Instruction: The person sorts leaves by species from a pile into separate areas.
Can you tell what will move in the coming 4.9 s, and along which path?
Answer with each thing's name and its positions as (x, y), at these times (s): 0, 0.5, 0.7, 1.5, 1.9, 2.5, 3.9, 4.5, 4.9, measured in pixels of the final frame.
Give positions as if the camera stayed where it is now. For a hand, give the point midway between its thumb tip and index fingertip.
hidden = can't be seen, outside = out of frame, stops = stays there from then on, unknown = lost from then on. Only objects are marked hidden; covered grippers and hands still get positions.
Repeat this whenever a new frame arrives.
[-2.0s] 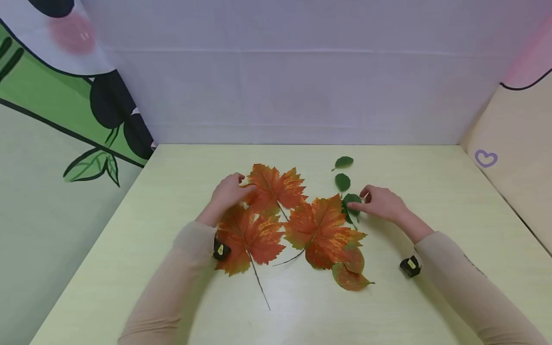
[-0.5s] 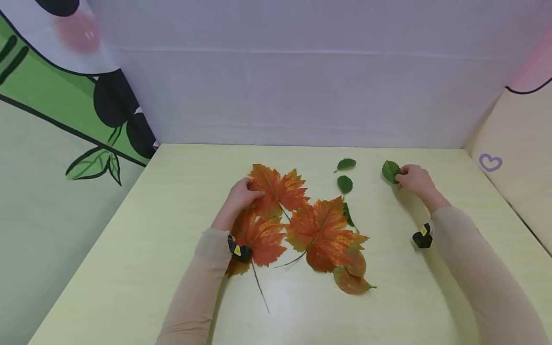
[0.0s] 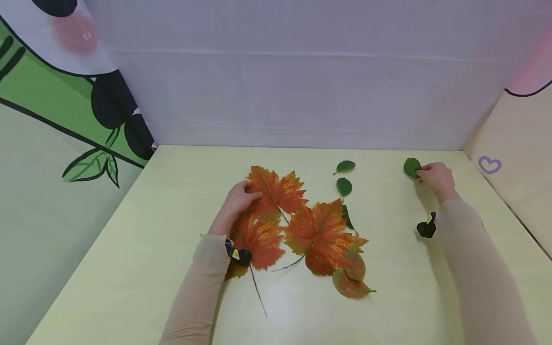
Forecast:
round green leaf: (412, 168) (425, 167) (430, 167) (425, 163) (428, 168) stops
small oval green leaf: (344, 187) (344, 187) (344, 187) (344, 187) (344, 187) (342, 185) (361, 177) (382, 169) (394, 165)

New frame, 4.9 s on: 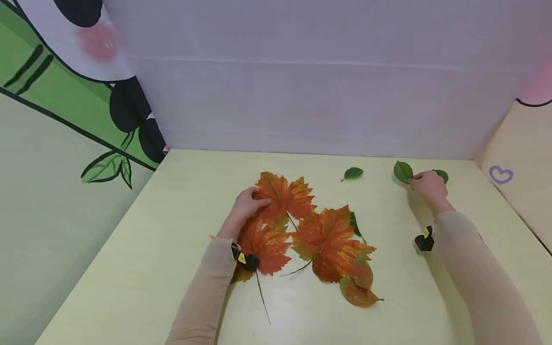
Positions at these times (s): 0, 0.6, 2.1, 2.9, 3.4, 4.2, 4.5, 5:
small oval green leaf: (403, 172) (418, 172) stops
small round green leaf: (353, 173) (353, 173) (353, 173) (352, 169) (353, 171) (361, 170) (366, 168) (386, 166)
right hand: (401, 180) (415, 180) (370, 176) (341, 176) (345, 178) (355, 176) (361, 178) (384, 174)

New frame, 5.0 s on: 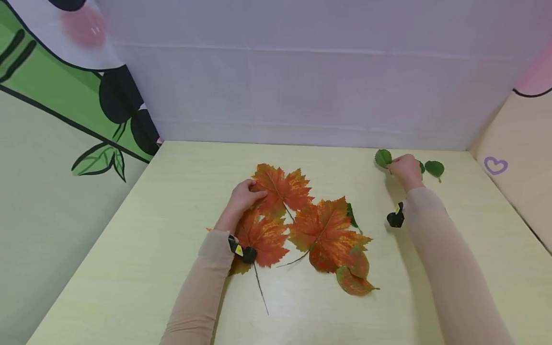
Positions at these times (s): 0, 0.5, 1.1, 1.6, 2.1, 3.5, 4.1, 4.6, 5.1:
small round green leaf: (383, 158) (397, 162) stops
folded green leaf: (351, 215) (351, 215) (351, 215) (351, 215) (351, 215) (361, 213) (368, 196) (376, 178) (384, 165)
right hand: (381, 166) (395, 170) (400, 171) (386, 171) (364, 181) (354, 210) (364, 194) (371, 177) (381, 165)

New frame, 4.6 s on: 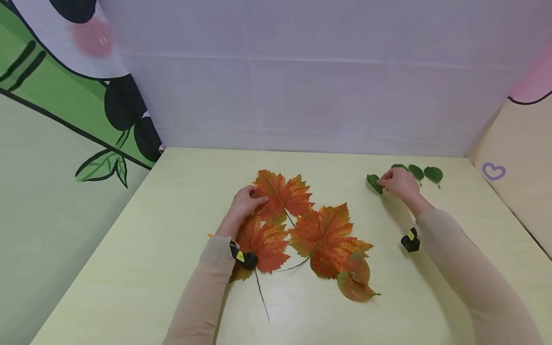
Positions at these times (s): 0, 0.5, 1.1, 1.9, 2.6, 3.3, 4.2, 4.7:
folded green leaf: (375, 183) (384, 171) stops
small orange oval leaf: (359, 268) (359, 268) (359, 268) (359, 268) (359, 268) (360, 261) (369, 264) (374, 248)
right hand: (371, 182) (380, 170) (382, 169) (378, 171) (364, 214) (349, 270) (366, 273) (372, 255)

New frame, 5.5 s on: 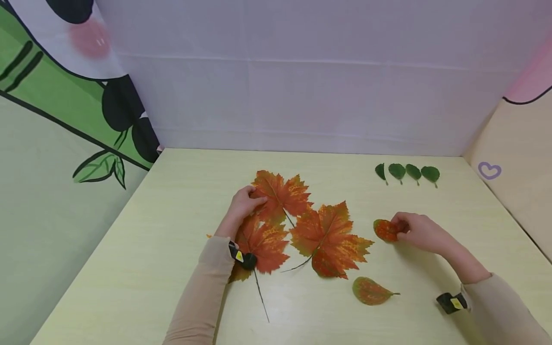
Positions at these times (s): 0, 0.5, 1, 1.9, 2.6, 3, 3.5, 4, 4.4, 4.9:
small orange oval leaf: (386, 230) (401, 217) (411, 206) (437, 192) (445, 196) stops
right hand: (386, 231) (399, 219) (409, 208) (434, 195) (445, 195) (441, 198) (398, 218) (366, 259) (358, 287) (357, 297)

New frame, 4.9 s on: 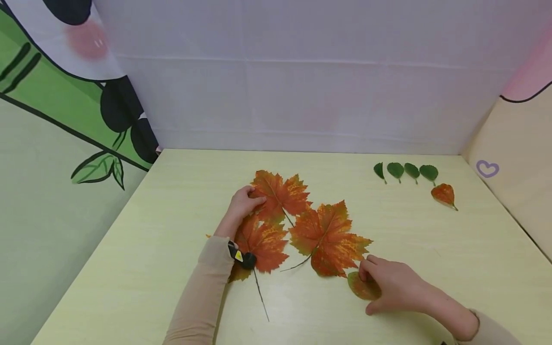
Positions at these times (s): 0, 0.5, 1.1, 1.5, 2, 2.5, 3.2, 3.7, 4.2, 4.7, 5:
orange-green oval leaf: (364, 286) (364, 286) (375, 266) (387, 239) (395, 219) (413, 203) (421, 192) stops
right hand: (356, 295) (356, 292) (369, 269) (382, 241) (392, 221) (407, 201) (417, 190) (411, 189) (370, 204) (336, 227) (322, 248)

